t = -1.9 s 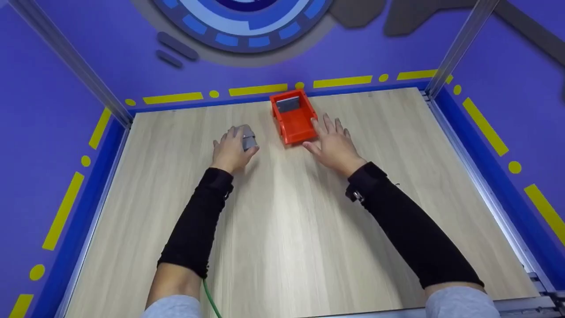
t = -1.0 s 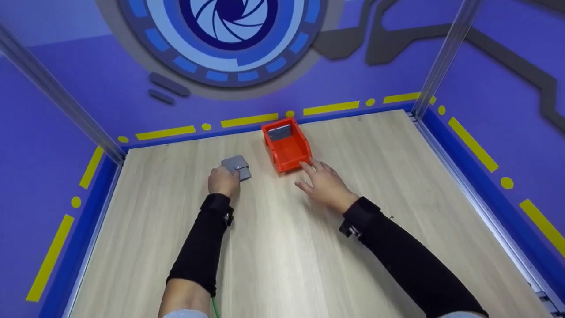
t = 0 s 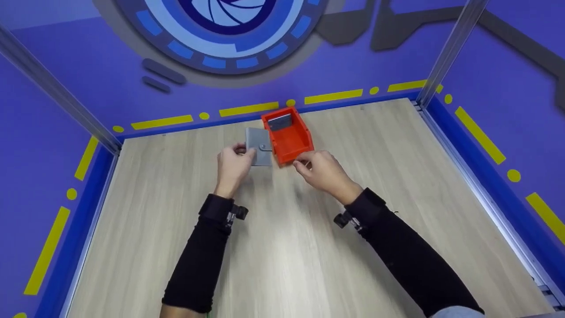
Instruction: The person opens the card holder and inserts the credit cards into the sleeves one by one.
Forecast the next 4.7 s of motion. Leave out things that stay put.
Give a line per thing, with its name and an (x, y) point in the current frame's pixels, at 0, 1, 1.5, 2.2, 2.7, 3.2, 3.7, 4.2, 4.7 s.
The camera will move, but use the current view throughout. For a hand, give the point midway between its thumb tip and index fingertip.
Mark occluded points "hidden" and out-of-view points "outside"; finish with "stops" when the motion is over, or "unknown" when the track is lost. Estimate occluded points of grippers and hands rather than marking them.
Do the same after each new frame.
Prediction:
gray card holder: (259, 147) (286, 170) (286, 171) (283, 169) (280, 170) (284, 172) (287, 174) stops
left hand: (255, 152) (287, 176) (287, 177) (280, 176) stops

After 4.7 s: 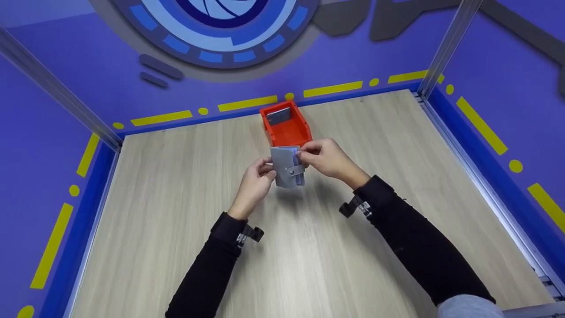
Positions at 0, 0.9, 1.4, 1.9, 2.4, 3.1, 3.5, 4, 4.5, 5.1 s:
gray card holder: (288, 167) (293, 178) (289, 178) (287, 179) (288, 188) (289, 194) stops
left hand: (278, 169) (276, 172) (273, 175) (270, 181) (269, 186) stops
right hand: (301, 160) (304, 166) (309, 164) (313, 166) (313, 176) (315, 182) (315, 182) (308, 177) (310, 182) (311, 182)

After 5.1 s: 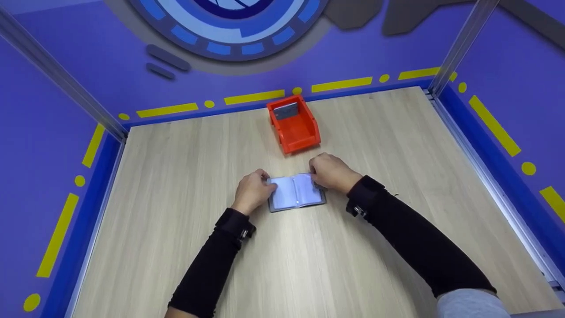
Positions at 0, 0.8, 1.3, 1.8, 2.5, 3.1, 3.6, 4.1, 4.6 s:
right hand: (317, 179) (318, 177) (311, 175) (300, 175) (292, 179) (302, 170) (306, 158) (309, 141) (303, 121)

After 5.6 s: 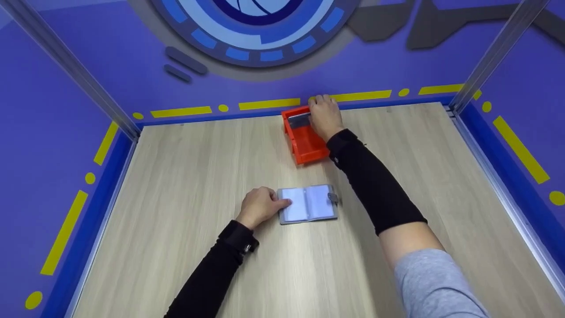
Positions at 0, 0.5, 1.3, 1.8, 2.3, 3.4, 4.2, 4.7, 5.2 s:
teal credit card: hidden hidden (299, 121) (300, 121) (299, 122) (299, 118) (307, 142) (313, 187) (316, 195)
right hand: (312, 114) (312, 113) (312, 110) (313, 109) (312, 111) (311, 116) (322, 151) (330, 192) (335, 199)

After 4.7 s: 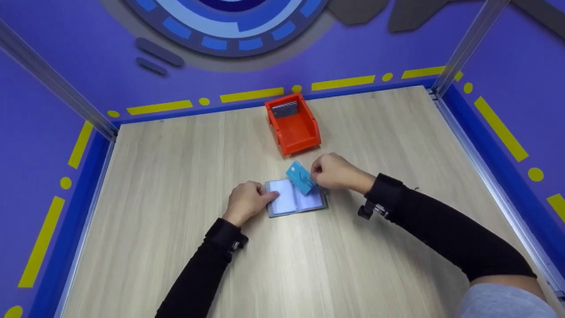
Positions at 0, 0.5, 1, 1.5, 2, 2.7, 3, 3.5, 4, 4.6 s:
teal credit card: (300, 178) (304, 186) (304, 189) (303, 189) (303, 190) (304, 190) (303, 190) (301, 189) (301, 190) (296, 191)
right hand: (318, 182) (323, 189) (323, 192) (322, 193) (322, 193) (323, 194) (322, 195) (322, 195) stops

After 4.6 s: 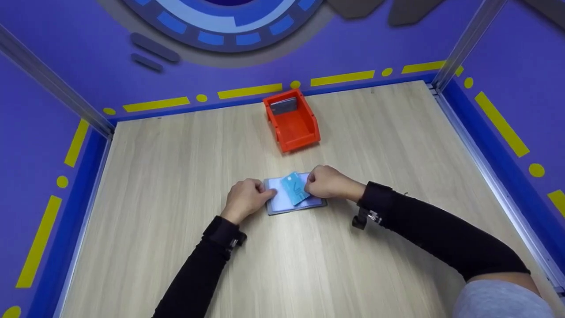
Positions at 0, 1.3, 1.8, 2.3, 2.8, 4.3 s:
teal credit card: (295, 188) (285, 191) (282, 193) stops
right hand: (316, 193) (302, 200) (299, 203) (299, 186) (315, 182) (309, 179)

